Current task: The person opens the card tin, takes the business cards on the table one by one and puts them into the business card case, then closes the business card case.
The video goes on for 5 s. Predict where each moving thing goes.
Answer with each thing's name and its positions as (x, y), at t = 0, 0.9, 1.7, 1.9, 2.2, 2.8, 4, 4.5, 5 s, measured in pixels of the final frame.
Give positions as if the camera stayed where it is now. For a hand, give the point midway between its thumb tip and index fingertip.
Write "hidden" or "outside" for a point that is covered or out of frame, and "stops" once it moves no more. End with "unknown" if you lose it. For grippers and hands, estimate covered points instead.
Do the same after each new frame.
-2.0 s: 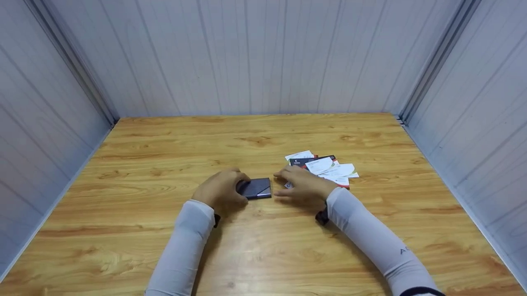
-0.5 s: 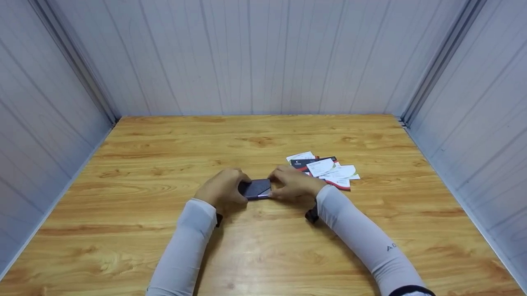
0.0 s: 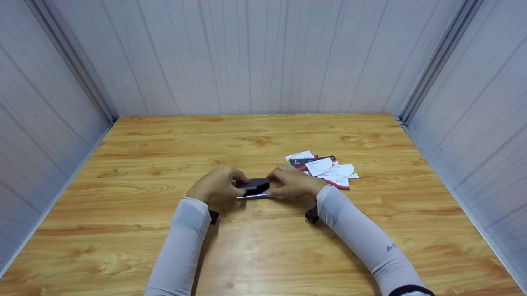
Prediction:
left hand: (245, 187) (238, 172) (239, 172) (240, 174) (241, 177) (240, 180) unknown
right hand: (266, 185) (267, 185) (266, 185) (266, 185) (266, 185) (266, 185) (305, 159) (314, 178) (316, 183)

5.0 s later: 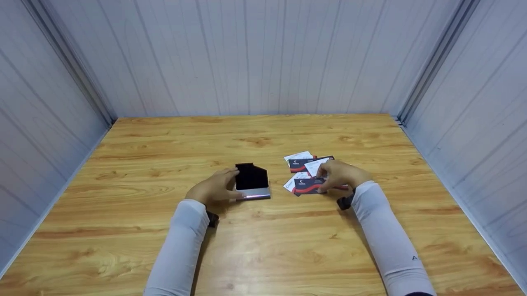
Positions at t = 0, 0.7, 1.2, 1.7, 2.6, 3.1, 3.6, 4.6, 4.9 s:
dark business card with red wave: (310, 186) (310, 185) (311, 182) (311, 180) (290, 170) (273, 169) (256, 173) (253, 179) (253, 183)
right hand: (316, 184) (315, 183) (314, 176) (316, 173) (294, 164) (278, 162) (261, 164) (257, 170) (256, 175)

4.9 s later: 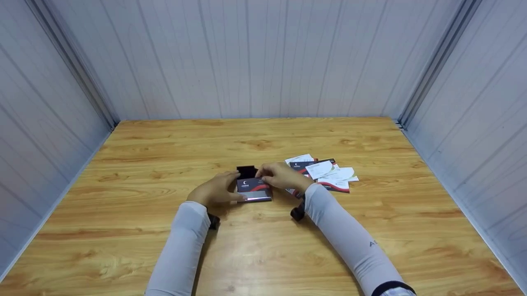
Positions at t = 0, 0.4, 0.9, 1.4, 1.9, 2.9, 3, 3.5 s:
right hand: (257, 177) (257, 180) (256, 183) (257, 186) (257, 185) (294, 166) (299, 164) (313, 161)

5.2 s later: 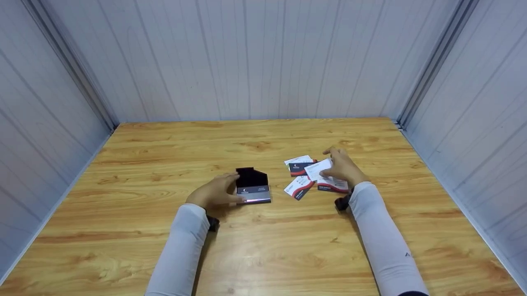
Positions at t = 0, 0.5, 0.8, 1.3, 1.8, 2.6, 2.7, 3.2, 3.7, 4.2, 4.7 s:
white business card: (319, 169) (321, 170) (318, 168) (306, 167) (293, 169) (267, 173) (263, 174) (254, 178) (253, 180) (253, 182) (252, 188)
right hand: (319, 161) (325, 160) (323, 159) (312, 160) (298, 162) (273, 166) (270, 167) (259, 170) (257, 172) (256, 174) (255, 182)

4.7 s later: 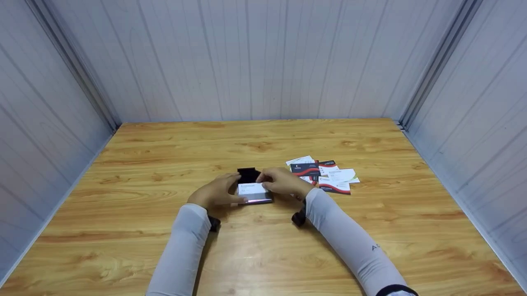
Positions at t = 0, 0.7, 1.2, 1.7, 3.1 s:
right hand: (257, 183) (257, 186) (257, 187) (258, 182) (304, 165)

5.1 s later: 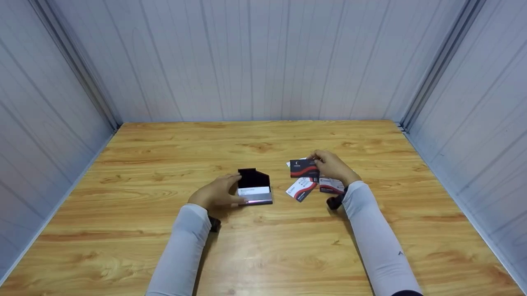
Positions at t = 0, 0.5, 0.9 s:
dark business card with red wave: (305, 169) (302, 165) (294, 165)

